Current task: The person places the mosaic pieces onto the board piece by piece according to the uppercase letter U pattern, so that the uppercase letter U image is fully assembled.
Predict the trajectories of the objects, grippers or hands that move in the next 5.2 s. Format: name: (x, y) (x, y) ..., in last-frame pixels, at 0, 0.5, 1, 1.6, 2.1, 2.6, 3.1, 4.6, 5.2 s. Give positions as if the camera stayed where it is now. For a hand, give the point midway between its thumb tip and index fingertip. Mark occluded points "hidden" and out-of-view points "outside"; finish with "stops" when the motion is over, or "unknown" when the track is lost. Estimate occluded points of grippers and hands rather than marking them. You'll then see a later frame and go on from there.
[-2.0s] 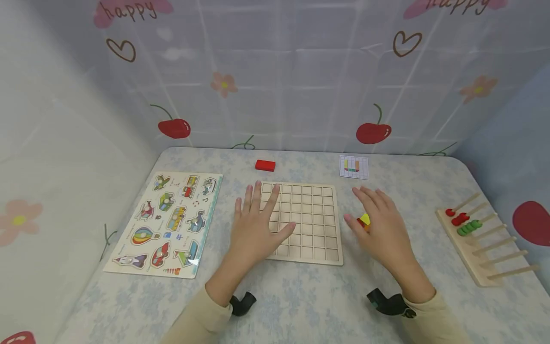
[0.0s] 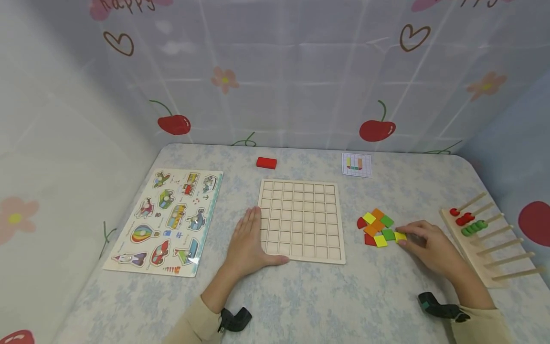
yellow square tile: (400, 236) (402, 230) (362, 205) (311, 190) (285, 190) (279, 190) stops
right hand: (399, 237) (400, 231) (362, 205) (311, 190) (284, 190) (278, 191) (278, 193) (318, 200) (368, 208)

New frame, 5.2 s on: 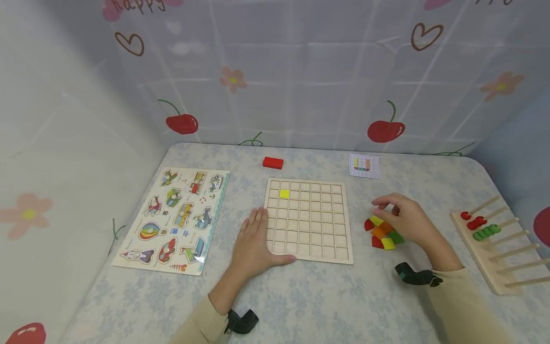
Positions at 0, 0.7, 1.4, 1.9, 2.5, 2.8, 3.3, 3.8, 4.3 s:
yellow square tile: (376, 221) (376, 221) (374, 219) (374, 219) (345, 204) (315, 200) (285, 199) (283, 202) (282, 202)
right hand: (375, 210) (377, 216) (377, 220) (376, 220) (347, 204) (317, 199) (287, 199) (284, 202) (286, 207)

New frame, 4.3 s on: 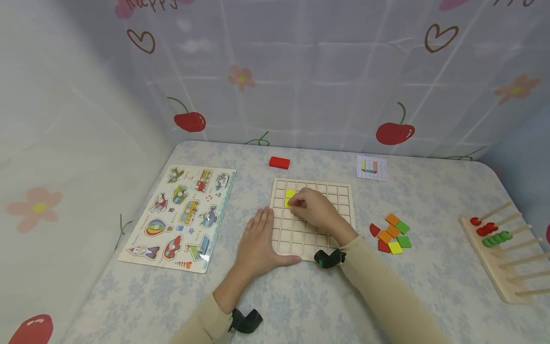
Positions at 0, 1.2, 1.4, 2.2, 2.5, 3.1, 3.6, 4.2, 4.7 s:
yellow square tile: (395, 247) (395, 247) (395, 247) (394, 247) (395, 247) (390, 233) (338, 213) (293, 209) (290, 207)
right hand: (292, 207) (387, 230) (394, 234) (395, 245) (395, 247) (393, 235) (340, 214) (295, 209) (290, 209)

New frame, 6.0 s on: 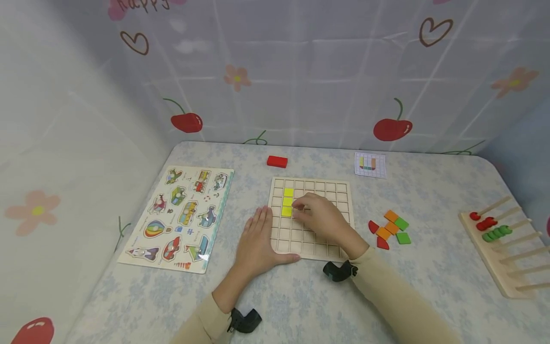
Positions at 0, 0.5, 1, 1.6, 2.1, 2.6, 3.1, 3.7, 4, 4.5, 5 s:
red quarter-circle tile: (373, 226) (373, 226) (373, 226) (373, 226) (373, 225) (366, 218) (319, 216) (286, 219) stops
right hand: (295, 211) (336, 212) (370, 216) (375, 221) (373, 227) (365, 221) (318, 219) (286, 222) (285, 222) (288, 227) (308, 218)

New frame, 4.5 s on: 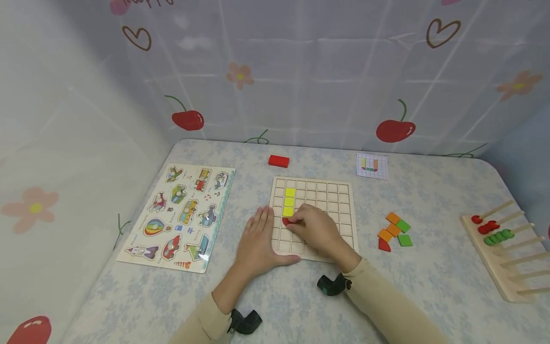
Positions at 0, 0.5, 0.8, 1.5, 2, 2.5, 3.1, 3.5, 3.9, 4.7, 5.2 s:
green square tile: (403, 226) (403, 226) (403, 226) (403, 226) (403, 226) (402, 224) (406, 223) (393, 216) (345, 213) (299, 220) (297, 223)
right hand: (290, 227) (310, 218) (339, 217) (403, 219) (409, 221) (407, 223) (405, 223) (393, 217) (346, 214) (300, 220) (299, 225)

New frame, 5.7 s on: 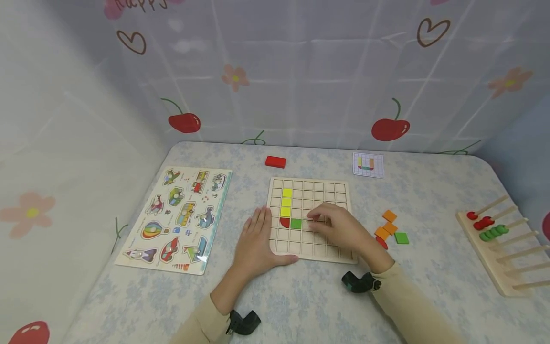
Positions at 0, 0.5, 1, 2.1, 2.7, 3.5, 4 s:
green square tile: (401, 238) (401, 238) (401, 238) (400, 237) (401, 232) (337, 221) (312, 221)
right hand: (311, 223) (366, 222) (398, 230) (402, 237) (402, 233) (338, 223) (313, 222)

